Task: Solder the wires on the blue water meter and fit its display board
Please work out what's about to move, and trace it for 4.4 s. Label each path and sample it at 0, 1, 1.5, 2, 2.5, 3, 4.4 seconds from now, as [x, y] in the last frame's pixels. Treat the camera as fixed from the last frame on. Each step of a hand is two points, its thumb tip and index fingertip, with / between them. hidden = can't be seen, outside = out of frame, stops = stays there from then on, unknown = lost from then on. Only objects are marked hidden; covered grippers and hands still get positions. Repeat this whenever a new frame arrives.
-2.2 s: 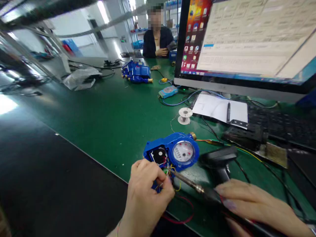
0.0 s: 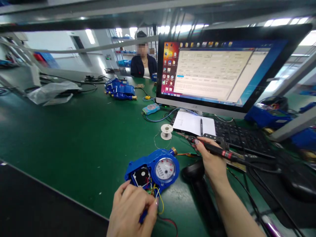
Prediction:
soldering iron: [213, 149] [207, 146] [209, 146] [227, 182] [210, 218] [202, 215] [202, 213]
left hand: [153, 201]/[153, 210] [152, 206]/[153, 212] [153, 206]/[154, 210] [151, 204]/[151, 216] [148, 199]/[146, 216] [146, 198]/[145, 214] [145, 199]/[144, 215]
right hand: [197, 140]/[198, 138] [190, 139]/[192, 137] [193, 139]/[194, 137] [233, 183]/[228, 174] [218, 224]/[212, 217] [209, 222]/[203, 215] [210, 222]/[203, 213]

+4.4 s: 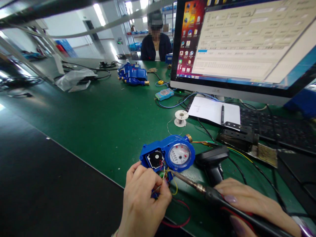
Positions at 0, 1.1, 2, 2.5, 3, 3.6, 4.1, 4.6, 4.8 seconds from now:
soldering iron: [226, 205] [224, 207] [228, 206] [291, 194] outside [277, 143] stops
display board in blue housing: [156, 193] [156, 193] [156, 193] [156, 193] [156, 193] [156, 193] [144, 206] [196, 188] [196, 188]
left hand: [160, 180]/[159, 194] [161, 180]/[160, 194] [160, 179]/[158, 194] [160, 179]/[159, 194] [163, 182]/[160, 194] [165, 184]/[161, 196] [144, 206]/[137, 186] [130, 198]/[130, 189] [155, 177]/[160, 173]
right hand: [234, 214]/[227, 205] [227, 211]/[222, 208] [237, 215]/[229, 207] unknown

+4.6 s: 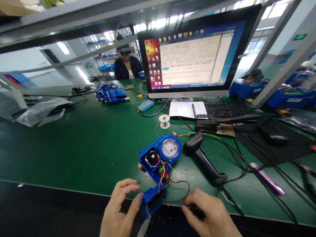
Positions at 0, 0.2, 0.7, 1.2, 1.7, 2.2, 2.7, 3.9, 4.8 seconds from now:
blue water meter: [160, 154] [160, 154] [161, 156] [161, 162] [164, 165] [164, 160] [164, 155] [163, 160] [163, 160]
purple lighter: [268, 179] [268, 179] [268, 179] [268, 179] [268, 179] [268, 179] [268, 179] [275, 184] [197, 154]
left hand: [139, 195]/[137, 189] [155, 168]/[158, 164] [151, 151]/[154, 145] [156, 172]/[150, 177] [171, 158]/[171, 159] [176, 156]/[176, 160] [172, 157]/[172, 159] [170, 159]/[170, 161] [176, 155]/[178, 157]
right hand: [188, 205]/[187, 211] [177, 194]/[180, 201] [175, 161]/[174, 167] [175, 148]/[174, 150] [185, 155]/[184, 157] [185, 155]/[183, 158] [280, 158]/[271, 156] [252, 179]/[262, 190] [193, 155]/[191, 157]

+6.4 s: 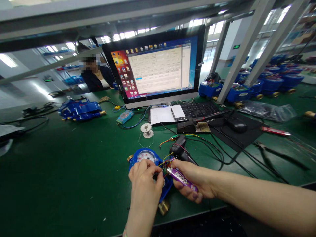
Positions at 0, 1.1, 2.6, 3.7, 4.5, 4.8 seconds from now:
right hand: [172, 164]/[179, 185] [173, 165]/[181, 185] [179, 165]/[182, 187] [176, 162]/[182, 184] [174, 164]/[180, 184] [173, 164]/[180, 182]

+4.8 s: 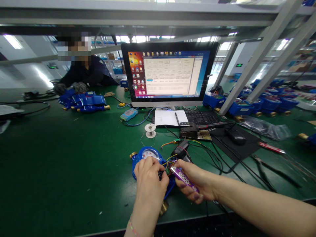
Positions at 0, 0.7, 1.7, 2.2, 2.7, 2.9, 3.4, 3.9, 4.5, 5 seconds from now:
purple lighter: [185, 179] [185, 181] [187, 179] [187, 179] [197, 160] [189, 166] [191, 165] [224, 156] [184, 160] [212, 144]
left hand: [160, 172]/[164, 172] [160, 170]/[164, 173] [160, 170]/[163, 173] [161, 170]/[164, 173] [163, 170]/[164, 169] [163, 168]/[165, 170] [162, 166]/[164, 165] [152, 168]/[155, 167] [165, 168]/[167, 170] [160, 166]/[161, 163]
right hand: [176, 165]/[182, 183] [175, 165]/[185, 187] [180, 163]/[186, 185] [180, 162]/[184, 184] [182, 166]/[182, 161] [177, 165]/[175, 164] [181, 161]/[177, 156] [219, 160]/[222, 163] [177, 165]/[176, 168] [200, 146]/[200, 151]

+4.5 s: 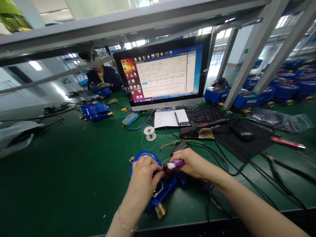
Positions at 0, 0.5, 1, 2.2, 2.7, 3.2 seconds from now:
blue water meter: [151, 176] [151, 177] [150, 178] [137, 175] [139, 177] [139, 178]
purple lighter: [176, 164] [208, 145] [211, 175] stops
display board in blue housing: [180, 177] [180, 177] [179, 178] [148, 172] [148, 179] [150, 177]
left hand: [161, 172]/[163, 174] [154, 170]/[156, 167] [154, 229]/[147, 178] [145, 187]/[140, 180] [152, 189]/[130, 182] [160, 199]/[125, 179]
right hand: [173, 168]/[172, 172] [198, 147]/[199, 152] [182, 189]/[184, 182] [143, 197]/[138, 187] [156, 193]/[155, 168] [175, 187]/[180, 157]

